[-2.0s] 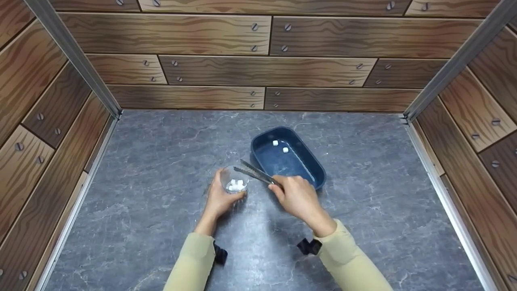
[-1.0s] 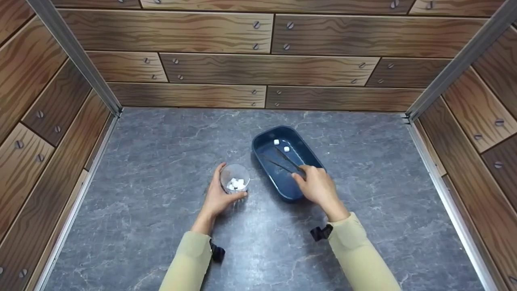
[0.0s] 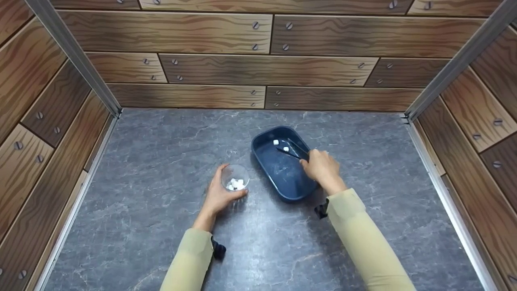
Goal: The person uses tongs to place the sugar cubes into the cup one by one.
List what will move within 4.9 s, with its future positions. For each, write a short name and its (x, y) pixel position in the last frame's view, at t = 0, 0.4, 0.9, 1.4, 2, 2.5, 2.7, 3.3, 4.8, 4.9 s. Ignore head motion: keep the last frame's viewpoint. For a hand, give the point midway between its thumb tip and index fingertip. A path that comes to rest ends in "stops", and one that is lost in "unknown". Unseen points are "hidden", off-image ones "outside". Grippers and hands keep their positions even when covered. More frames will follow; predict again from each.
metal tongs: (297, 152) (297, 153) (296, 155) (297, 155) (297, 155) (297, 155) (297, 155) (299, 158) (294, 163) (294, 163)
right hand: (311, 163) (311, 162) (309, 164) (311, 163) (311, 164) (311, 163) (312, 164) (313, 168) (308, 174) (307, 174)

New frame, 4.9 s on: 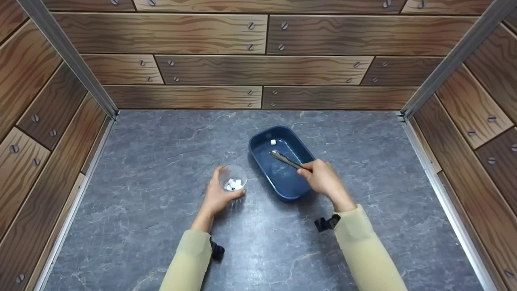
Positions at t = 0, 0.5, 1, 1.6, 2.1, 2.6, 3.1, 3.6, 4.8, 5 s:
metal tongs: (291, 162) (280, 166) (268, 172) (256, 175) (277, 165) (289, 157) (289, 153) (284, 148) stops
white sugar cube: (274, 152) (262, 156) (248, 162) hidden hidden hidden hidden hidden hidden hidden
right hand: (304, 173) (296, 178) (284, 183) (274, 190) (290, 175) (303, 164) (304, 164) (298, 159) stops

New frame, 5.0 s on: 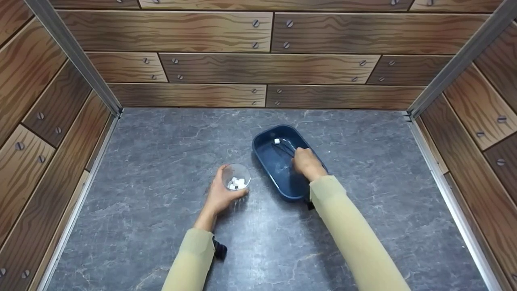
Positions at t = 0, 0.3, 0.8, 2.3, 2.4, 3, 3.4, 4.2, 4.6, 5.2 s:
metal tongs: (288, 150) (290, 149) (292, 149) (294, 161) (292, 162) (274, 173) (263, 178) (267, 175) (287, 176) (331, 169)
white sugar cube: (277, 141) (277, 141) (279, 142) (276, 149) (274, 150) (252, 162) (240, 168) hidden hidden hidden
right hand: (302, 162) (304, 161) (306, 160) (309, 176) (308, 179) (292, 185) (282, 192) (284, 190) (303, 186) (342, 181)

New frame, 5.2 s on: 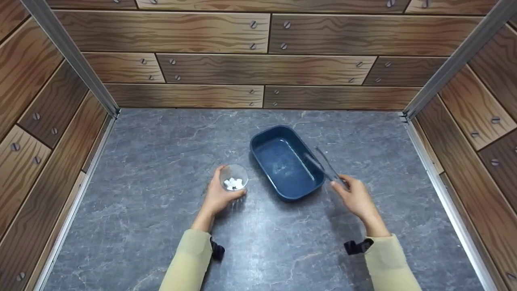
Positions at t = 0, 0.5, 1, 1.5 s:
metal tongs: (328, 169) (341, 174) (341, 177) (342, 180)
right hand: (339, 181) (352, 184) (353, 190) (353, 197)

